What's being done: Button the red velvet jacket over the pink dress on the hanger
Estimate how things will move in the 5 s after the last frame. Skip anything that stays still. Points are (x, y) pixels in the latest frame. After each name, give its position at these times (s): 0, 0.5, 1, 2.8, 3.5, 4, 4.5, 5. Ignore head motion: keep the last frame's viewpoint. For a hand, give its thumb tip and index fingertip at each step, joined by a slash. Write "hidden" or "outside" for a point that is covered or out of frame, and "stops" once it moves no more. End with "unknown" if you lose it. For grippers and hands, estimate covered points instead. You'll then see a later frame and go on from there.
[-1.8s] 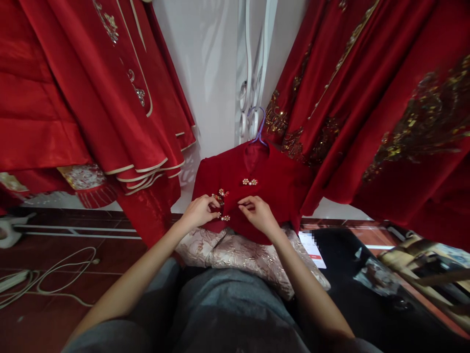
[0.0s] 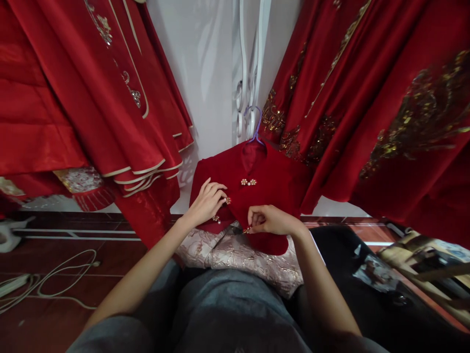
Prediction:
red velvet jacket: (250, 191) (250, 192) (254, 197) (267, 191) stops
pink brocade dress: (242, 255) (242, 255) (242, 255) (246, 229) (245, 228) (245, 237) (252, 236) (249, 238)
left hand: (224, 200)/(226, 199) (240, 187)/(243, 184) (252, 186)/(252, 185) (209, 151)/(210, 165) (204, 161)/(207, 160) (205, 186)/(206, 190) (255, 199)/(255, 201) (253, 206)/(252, 209)
right hand: (249, 232)/(251, 226) (253, 239)/(255, 232) (260, 209)/(259, 208) (296, 153)/(299, 168) (306, 165)/(305, 166) (305, 197)/(305, 198) (305, 168)/(304, 169) (324, 176)/(324, 178)

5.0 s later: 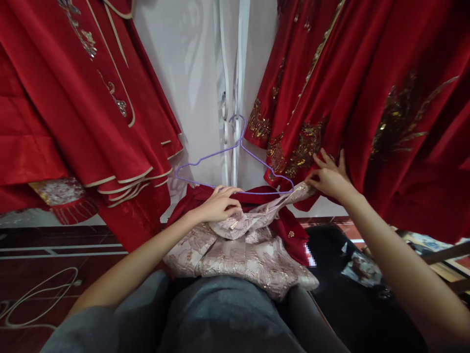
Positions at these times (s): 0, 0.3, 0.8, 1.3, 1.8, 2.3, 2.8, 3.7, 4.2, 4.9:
red velvet jacket: (248, 198) (248, 198) (248, 198) (248, 198) (248, 198) (248, 198) (248, 198) (230, 182) stops
pink brocade dress: (239, 243) (239, 244) (240, 242) (240, 243) (236, 235) stops
left hand: (241, 211)/(241, 214) (242, 212)/(241, 215) (254, 208)/(252, 211) (251, 203)/(250, 207) (184, 179)/(183, 182) (196, 164)/(196, 167) (192, 171)/(190, 179) (185, 176)/(181, 180) (205, 179)/(202, 183) (203, 178)/(201, 182)
right hand: (307, 179)/(307, 181) (300, 172)/(299, 174) (278, 163)/(278, 160) (272, 169)/(273, 171) (279, 163)/(278, 167) (276, 164)/(277, 168) (276, 162)/(276, 169) (274, 162)/(276, 170) (247, 156)/(247, 180) (239, 163)/(244, 185)

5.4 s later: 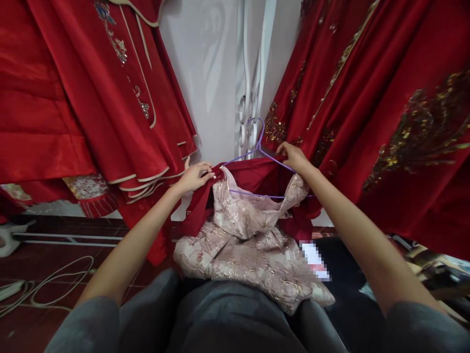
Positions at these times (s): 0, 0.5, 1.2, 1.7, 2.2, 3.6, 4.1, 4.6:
red velvet jacket: (253, 177) (259, 180) (258, 181) (253, 179) (253, 191) stops
left hand: (214, 174)/(213, 178) (215, 176)/(212, 180) (211, 176)/(209, 179) (242, 193)/(239, 197) (242, 202)/(240, 198) (251, 202)/(250, 201) stops
right hand: (283, 163)/(277, 154) (338, 170)/(329, 167) (311, 186)/(318, 188) (261, 200)/(268, 207) (256, 206)/(258, 195) (258, 200)/(256, 195) (256, 202)/(254, 194) (256, 202)/(253, 194)

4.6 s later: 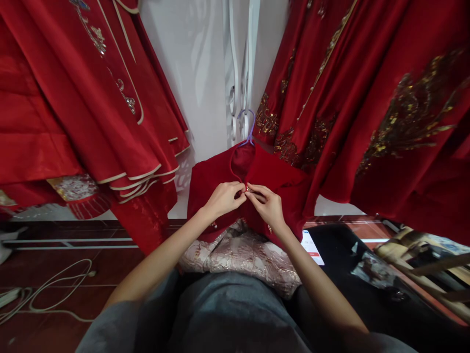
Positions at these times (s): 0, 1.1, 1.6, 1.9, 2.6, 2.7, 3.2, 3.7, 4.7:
left hand: (244, 195)/(243, 197) (249, 217)/(251, 196) (216, 204)/(215, 198) (219, 208)/(220, 203) (221, 205)/(223, 202) (221, 205)/(223, 202) (219, 206)/(222, 203) (219, 207)/(220, 204) (212, 243)/(224, 238)
right hand: (249, 195)/(247, 186) (280, 190)/(280, 190) (246, 215)/(241, 201) (235, 209)/(229, 201) (230, 216)/(224, 199) (230, 217)/(224, 199) (230, 220)/(222, 205) (230, 221)/(222, 203) (243, 234)/(245, 228)

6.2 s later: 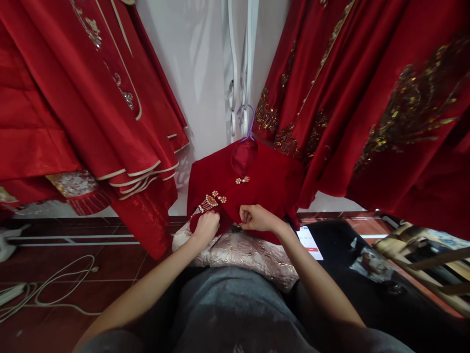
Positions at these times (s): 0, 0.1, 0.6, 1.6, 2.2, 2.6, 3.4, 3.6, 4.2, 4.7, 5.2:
left hand: (215, 221)/(217, 222) (217, 221)/(218, 221) (220, 215)/(220, 216) (225, 217)/(221, 218) (218, 220)/(220, 220) (219, 219)/(221, 215) (222, 224)/(220, 221) (224, 222)/(220, 218) (219, 201)/(222, 193) (221, 198)/(222, 198) (237, 186)/(239, 182)
right hand: (244, 227)/(244, 221) (243, 227)/(244, 221) (224, 214)/(226, 213) (225, 213)/(227, 212) (224, 217)/(223, 216) (227, 214)/(226, 211) (228, 222)/(228, 217) (224, 223)/(228, 218) (237, 225)/(239, 220) (244, 221)/(246, 217) (254, 230)/(256, 223)

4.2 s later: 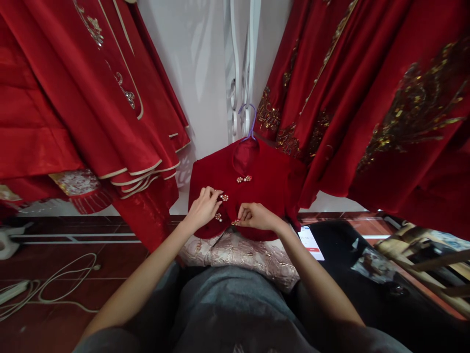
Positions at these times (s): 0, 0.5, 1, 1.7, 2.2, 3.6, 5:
red velvet jacket: (247, 189) (246, 189) (248, 190) (247, 190) (248, 165) (292, 213) (292, 213)
pink brocade dress: (241, 252) (241, 252) (241, 252) (241, 252) (241, 252) (245, 227) (246, 233)
left hand: (220, 201)/(223, 193) (222, 198)/(223, 197) (238, 186)/(240, 181) (247, 180)/(248, 182) (210, 169)/(210, 152) (196, 173)/(193, 182) (246, 199)/(245, 201)
right hand: (238, 225)/(240, 220) (245, 221)/(248, 217) (255, 229)/(257, 223) (257, 197)/(254, 179) (255, 173)/(271, 167) (306, 172)/(306, 175) (315, 165)/(314, 165)

